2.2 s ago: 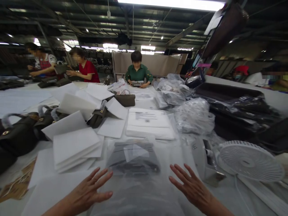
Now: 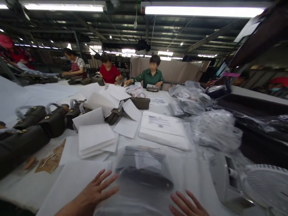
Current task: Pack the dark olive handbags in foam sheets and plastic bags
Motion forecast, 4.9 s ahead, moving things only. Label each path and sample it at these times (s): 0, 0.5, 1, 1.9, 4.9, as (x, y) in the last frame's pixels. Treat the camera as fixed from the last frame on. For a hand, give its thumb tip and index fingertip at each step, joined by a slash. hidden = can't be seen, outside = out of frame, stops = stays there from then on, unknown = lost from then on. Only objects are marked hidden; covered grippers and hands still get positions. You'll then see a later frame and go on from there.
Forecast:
left hand: (97, 195)/(115, 189) (114, 191)/(114, 194) (111, 206)/(117, 200) (110, 172)/(110, 173) (142, 188)/(151, 180)

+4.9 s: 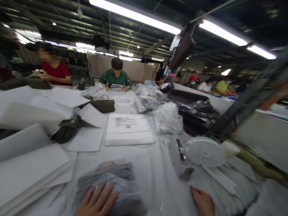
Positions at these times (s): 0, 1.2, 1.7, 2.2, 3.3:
handbag in clear plastic bag: (110, 189) (107, 188) hidden hidden (95, 192)
right hand: (189, 182)/(188, 190) (141, 184)/(139, 170) (185, 159)/(186, 164) (188, 185)/(189, 194) (82, 193)/(84, 193)

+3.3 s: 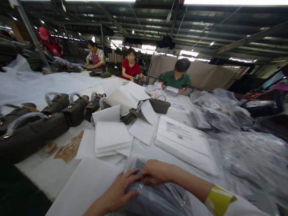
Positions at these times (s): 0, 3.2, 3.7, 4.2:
dark olive handbag with tag: (34, 137) (54, 124) (171, 181) (166, 170)
left hand: (137, 192)/(141, 176) (39, 81)/(45, 85) (167, 144)/(169, 148) (148, 152)/(142, 138)

